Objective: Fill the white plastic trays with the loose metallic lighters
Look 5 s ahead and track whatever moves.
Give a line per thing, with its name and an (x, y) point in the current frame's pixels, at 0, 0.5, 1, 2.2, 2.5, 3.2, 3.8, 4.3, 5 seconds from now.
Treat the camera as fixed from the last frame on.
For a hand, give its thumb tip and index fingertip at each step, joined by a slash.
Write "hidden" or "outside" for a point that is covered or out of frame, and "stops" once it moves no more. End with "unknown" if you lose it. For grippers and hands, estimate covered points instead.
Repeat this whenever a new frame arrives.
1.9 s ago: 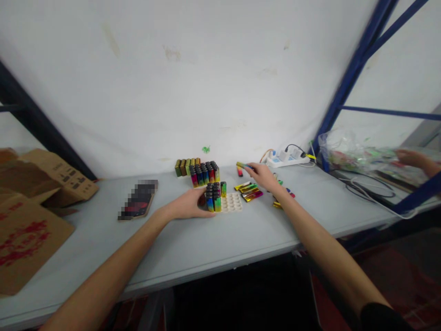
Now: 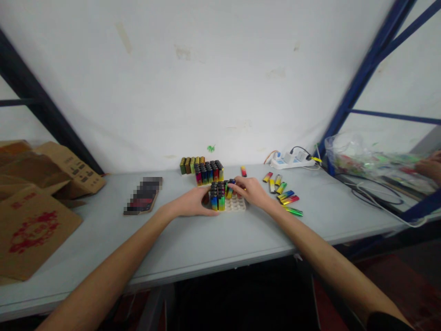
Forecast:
red and gold lighter: (243, 171) (243, 171) (243, 171) (243, 171) (245, 170) (244, 178) (239, 175) (230, 194) (228, 193)
right hand: (228, 185)/(238, 191) (224, 189)/(233, 192) (235, 182)/(239, 188) (245, 164)/(246, 166) (242, 164)/(242, 166) (236, 176)/(243, 186) (234, 177)/(237, 181) (228, 191)/(238, 195) (253, 174)/(255, 177)

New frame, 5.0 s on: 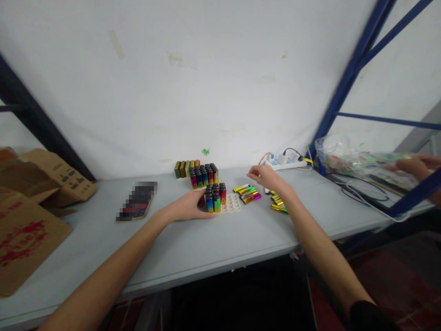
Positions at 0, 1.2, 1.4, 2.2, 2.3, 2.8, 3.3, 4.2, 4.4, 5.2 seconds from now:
red and gold lighter: hidden (238, 176) (242, 178) (233, 178) (232, 183) (225, 200) stops
magenta and gold lighter: (253, 198) (253, 198) (253, 198) (253, 198) (253, 198) (253, 198) (253, 198) (244, 177) (234, 181) (239, 180)
right hand: (248, 176)/(250, 179) (234, 170)/(238, 181) (233, 175)/(242, 185) (229, 179)/(231, 184) (227, 184)/(232, 188) (222, 198)/(230, 203) (249, 185)/(250, 185) (240, 182)/(239, 183) (236, 181)/(230, 182) (233, 181)/(240, 190)

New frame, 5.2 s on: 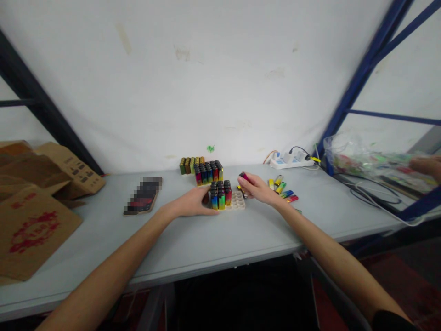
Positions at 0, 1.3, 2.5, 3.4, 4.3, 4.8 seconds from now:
magenta and gold lighter: (245, 177) (233, 196) (228, 200) stops
green and gold lighter: hidden hidden (251, 189) (253, 182) (247, 183) (240, 184)
left hand: (220, 213)/(221, 193) (220, 213)/(219, 196) (220, 213)/(219, 194) (220, 213)/(220, 192) (217, 214)/(215, 198) (216, 215)/(213, 199)
right hand: (238, 179)/(245, 188) (230, 198)/(241, 201) (250, 195)/(251, 190) (248, 178)/(253, 185) (245, 179)/(250, 189) (236, 180)/(237, 183)

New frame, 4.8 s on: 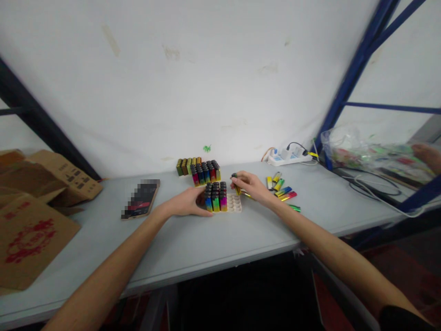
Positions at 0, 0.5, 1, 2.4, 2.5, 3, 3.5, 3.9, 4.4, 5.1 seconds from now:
green and gold lighter: (236, 183) (232, 188) (229, 187) (228, 188) (228, 188) (228, 188) (226, 187) hidden hidden hidden
silver and gold lighter: (246, 194) hidden hidden (246, 180) (246, 180) (236, 181) (231, 190) stops
right hand: (232, 179)/(233, 183) (229, 186)/(234, 185) (231, 189)/(233, 188) (244, 174)/(250, 184) (244, 174)/(250, 184) (235, 177)/(234, 180) (230, 185)/(234, 188) (227, 191)/(233, 193) (243, 186)/(243, 185) (239, 173)/(241, 181)

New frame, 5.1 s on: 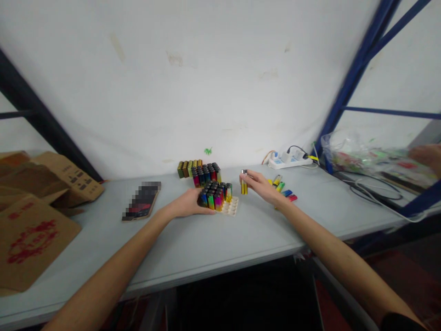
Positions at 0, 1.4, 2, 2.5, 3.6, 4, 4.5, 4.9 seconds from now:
silver and gold lighter: (244, 182) (240, 184) (230, 196) stops
green and gold lighter: (280, 187) (280, 187) (280, 187) (280, 187) (280, 187) (280, 187) (280, 187) (250, 190)
green and gold lighter: (293, 211) (293, 211) (293, 211) (293, 211) (268, 194) (247, 198) (255, 205) (255, 205)
silver and gold lighter: (270, 183) (270, 183) (270, 183) (270, 183) (259, 183) (237, 188) stops
silver and gold lighter: (277, 180) (277, 180) (277, 180) (277, 180) (254, 181) (246, 181) stops
right hand: (240, 176)/(242, 184) (237, 178)/(234, 181) (228, 193)/(236, 194) (225, 199)/(232, 198) (263, 198)/(256, 184) (239, 205)/(233, 190) (256, 182)/(260, 180) (252, 191)/(252, 189)

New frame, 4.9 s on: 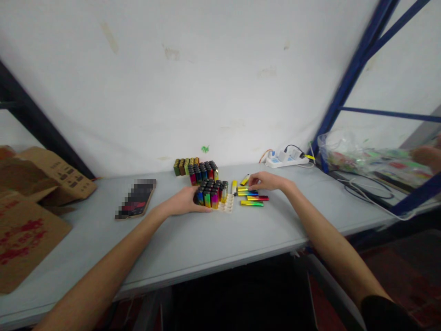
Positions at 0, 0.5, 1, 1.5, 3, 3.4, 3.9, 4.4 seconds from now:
green and gold lighter: (247, 188) (245, 170) (242, 176) (243, 180) (222, 199) stops
blue and gold lighter: (249, 193) (249, 193) (249, 193) (249, 193) (249, 193) (249, 193) (247, 189) (242, 177)
right hand: (249, 189)/(249, 188) (249, 170)/(245, 165) (239, 170)/(238, 174) (237, 179)/(245, 186) (218, 199)/(227, 201) (236, 182)/(241, 189) (248, 192)/(248, 189) (242, 177)/(243, 178)

